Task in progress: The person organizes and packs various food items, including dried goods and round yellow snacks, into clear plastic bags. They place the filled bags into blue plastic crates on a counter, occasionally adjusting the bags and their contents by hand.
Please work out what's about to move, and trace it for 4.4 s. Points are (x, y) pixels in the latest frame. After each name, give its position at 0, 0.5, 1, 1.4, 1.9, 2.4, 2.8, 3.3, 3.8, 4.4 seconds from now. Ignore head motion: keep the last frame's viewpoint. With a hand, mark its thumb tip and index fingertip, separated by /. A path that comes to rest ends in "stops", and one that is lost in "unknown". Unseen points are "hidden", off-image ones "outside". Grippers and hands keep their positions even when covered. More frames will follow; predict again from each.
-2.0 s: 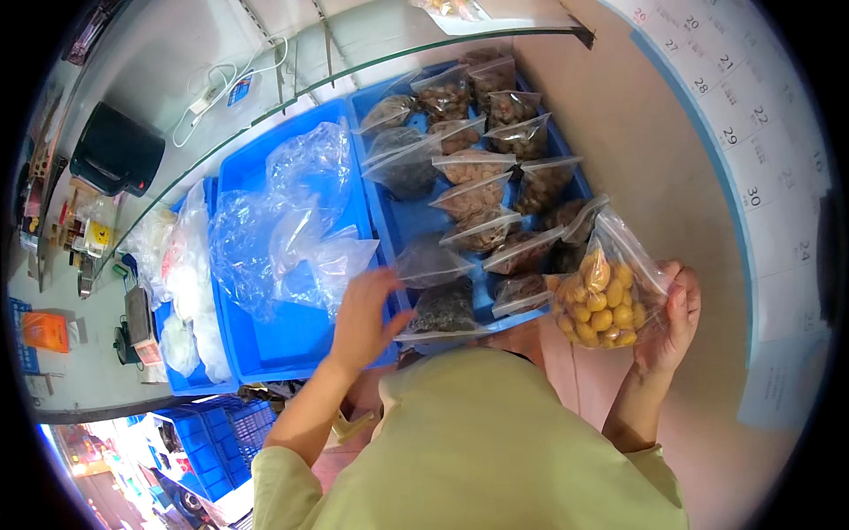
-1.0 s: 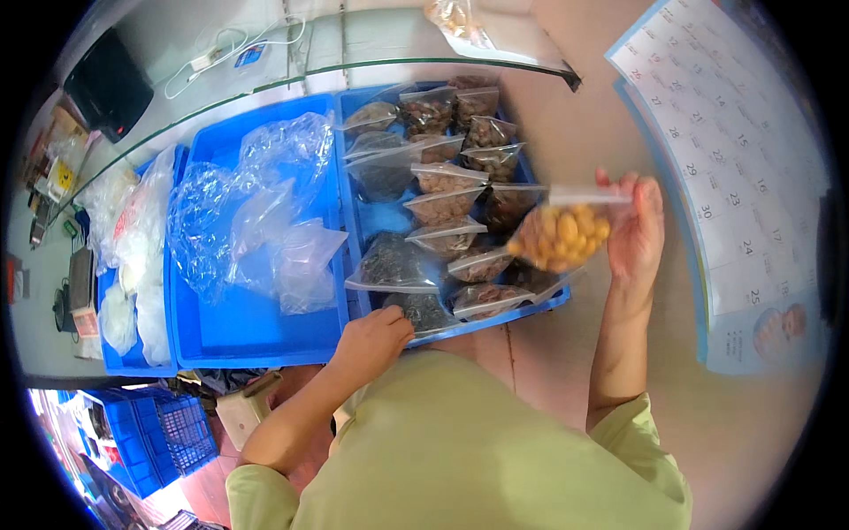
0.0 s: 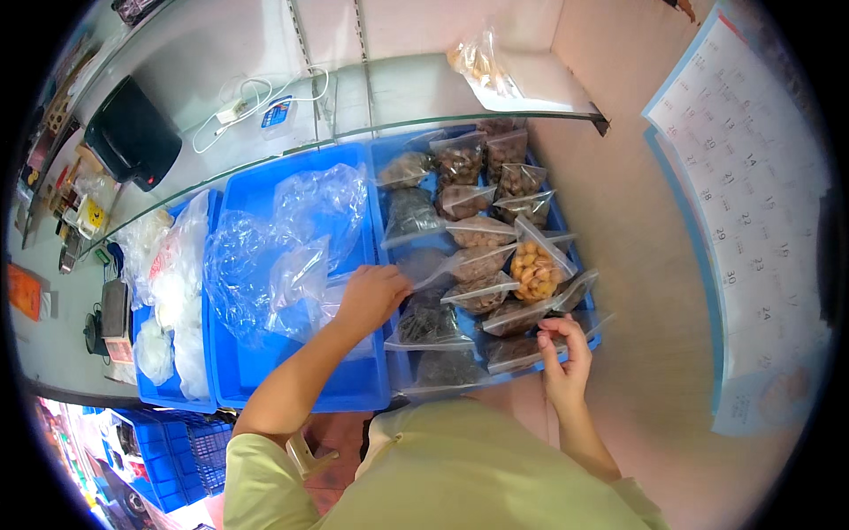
left hand: (408, 292)/(405, 287) (400, 243)/(404, 243) (420, 252)/(420, 248) (406, 227)/(404, 226) (426, 254)/(417, 254) (423, 300)/(420, 289) (418, 347)/(419, 340) (436, 313)/(432, 318) (444, 392)/(441, 386) (438, 352)/(430, 347)
right hand: (539, 339)/(544, 325) (498, 289)/(498, 279) (492, 334)/(492, 326) (481, 305)/(474, 309) (444, 257)/(437, 248) (475, 329)/(464, 320) (466, 352)/(464, 348) (454, 322)/(440, 311) (478, 396)/(465, 388) (478, 412)/(464, 406)

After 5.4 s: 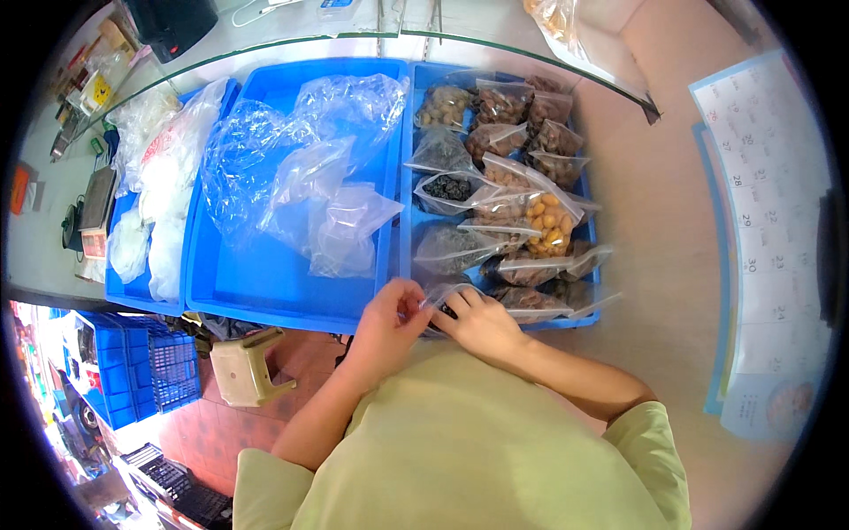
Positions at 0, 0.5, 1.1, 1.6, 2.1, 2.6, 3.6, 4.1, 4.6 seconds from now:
left hand: (424, 312)/(418, 297) (438, 191)/(442, 174) (423, 275)/(424, 265) (452, 250)/(452, 249) (449, 220)/(443, 217) (423, 251)/(415, 228) (432, 202)/(443, 182) (432, 207)/(440, 179) (438, 200)/(442, 168)
right hand: (452, 327)/(438, 313) (473, 206)/(474, 170) (504, 290)/(504, 279) (473, 263)/(468, 253) (483, 303)/(473, 292) (461, 269)/(450, 250) (450, 277)/(440, 254) (469, 267)/(464, 248) (474, 195)/(474, 190)

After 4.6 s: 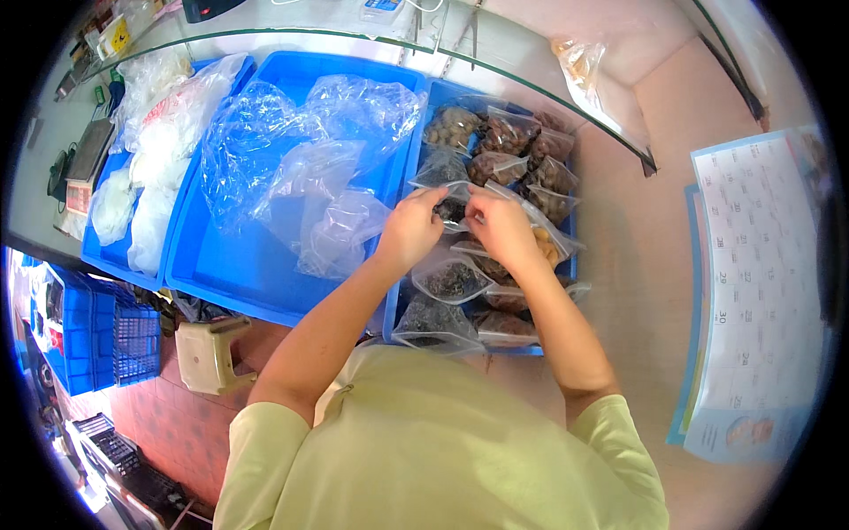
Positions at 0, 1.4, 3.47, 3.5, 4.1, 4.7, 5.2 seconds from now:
left hand: (435, 217)/(443, 187) (427, 244)/(438, 219) (435, 218)/(447, 199) (434, 219)/(448, 197) (421, 202)/(422, 196) (415, 360)/(428, 338) (426, 350)/(437, 338)
right hand: (470, 217)/(472, 213) (480, 217)/(466, 202) (439, 350)/(424, 338) (448, 349)/(431, 338) (505, 221)/(499, 209) (444, 356)/(436, 342) (448, 348)/(441, 333)

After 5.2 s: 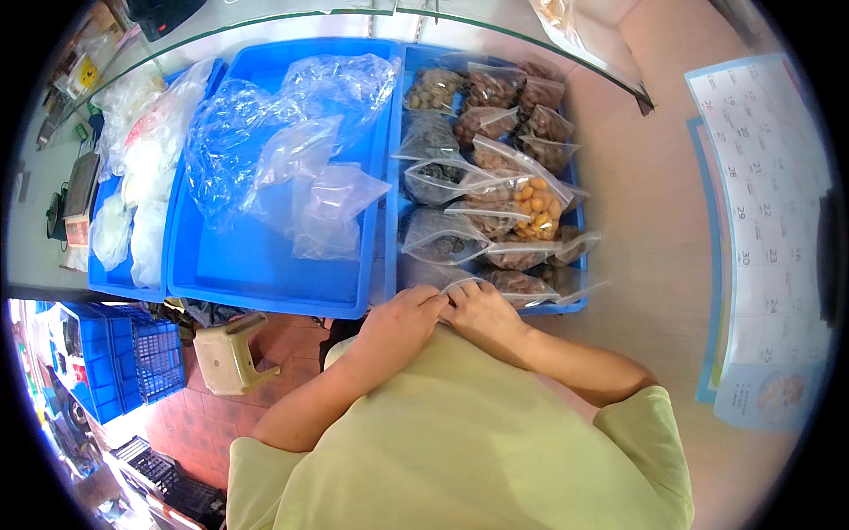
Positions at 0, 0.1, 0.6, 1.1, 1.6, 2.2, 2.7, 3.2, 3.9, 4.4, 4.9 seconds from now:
zip bag of black dried goods: (443, 238) (443, 238) (443, 238) (443, 238) (440, 239) (426, 246) (434, 243) (443, 239) stops
left hand: (431, 320)/(440, 307) (432, 318)/(441, 306) (436, 316)/(444, 305) (425, 180)/(430, 161) (410, 238)/(414, 210) (412, 177)/(413, 170) (418, 192)/(418, 181) (411, 196)/(413, 179) (391, 314)/(394, 304) (462, 314)/(463, 306) (411, 309)/(414, 307)
right hand: (456, 316)/(448, 301) (457, 314)/(451, 301) (469, 318)/(454, 307) (450, 183)/(446, 159) (433, 251)/(419, 238) (423, 263)/(411, 242) (446, 258)/(426, 247) (497, 195)/(495, 180) (485, 311)/(488, 305) (477, 311)/(482, 309) (475, 315)/(481, 312)

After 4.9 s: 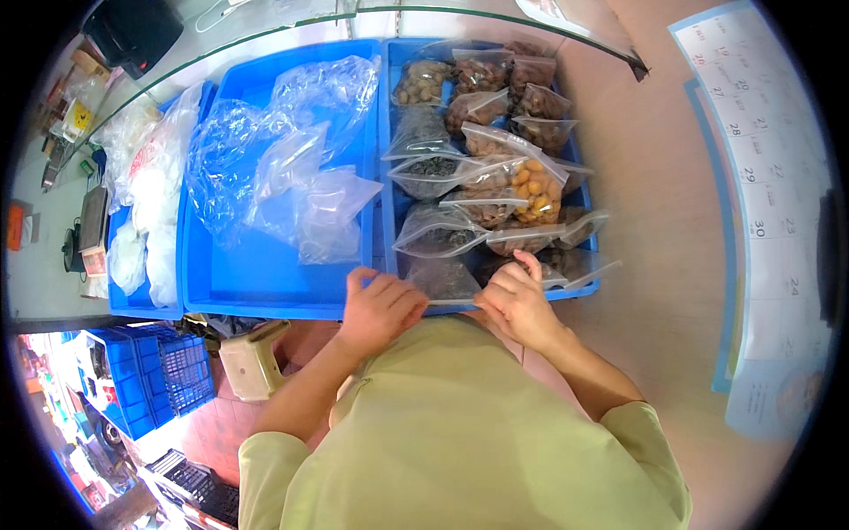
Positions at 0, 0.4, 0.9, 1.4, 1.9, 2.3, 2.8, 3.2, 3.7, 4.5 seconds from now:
zip bag of black dried goods: (421, 135) (421, 135) (421, 135) (421, 135) (421, 135) (421, 135) (435, 120) (430, 112) (413, 126) (433, 125)
left hand: (415, 305)/(417, 303) (382, 259)/(377, 254) (421, 251)/(417, 224) (471, 234)/(471, 231) (398, 248)/(401, 245) (331, 219)/(330, 210) (410, 133)/(408, 131) (424, 112)/(418, 110) (431, 118)/(419, 116) (440, 109)/(439, 109)
right hand: (480, 307)/(485, 303) (490, 244)/(495, 238) (494, 231)/(497, 225) (488, 235)/(491, 230) (493, 245)/(488, 240) (506, 202)/(509, 193) (467, 132)/(468, 132) (471, 105)/(468, 94) (439, 107)/(436, 102) (440, 98)/(439, 94)

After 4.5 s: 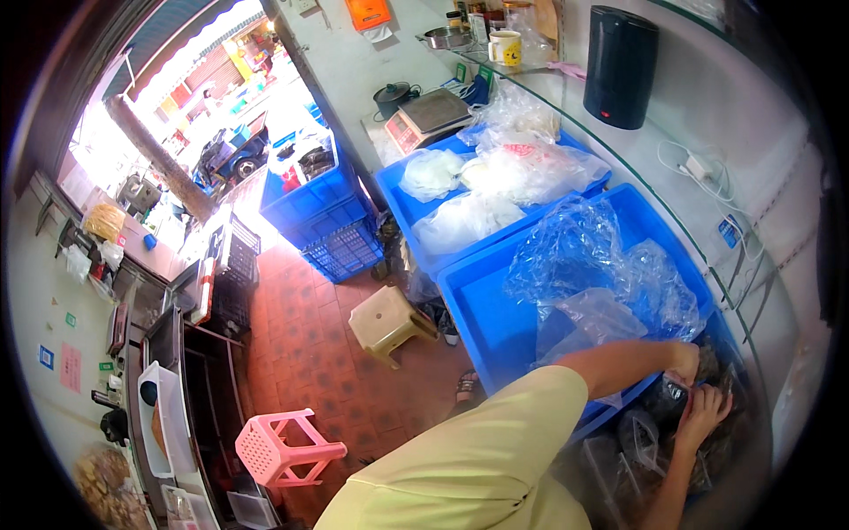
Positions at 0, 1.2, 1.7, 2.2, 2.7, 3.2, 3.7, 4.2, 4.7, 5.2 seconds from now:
left hand: (682, 386)/(682, 385) (636, 432)/(643, 427) (630, 423)/(634, 417) (623, 419)/(646, 418) (631, 426)/(657, 412) (624, 416)/(624, 409) (616, 438)/(622, 425) (627, 438)/(636, 423) (628, 436)/(639, 425) (628, 424)/(649, 414)
right hand: (694, 392)/(697, 389) (657, 400)/(666, 381) (656, 404)/(657, 388) (651, 410)/(651, 397) (641, 451)/(642, 435) (651, 468)/(651, 467) (653, 409)/(660, 399) (645, 409)/(647, 394) (646, 409)/(644, 401) (652, 445)/(664, 421)

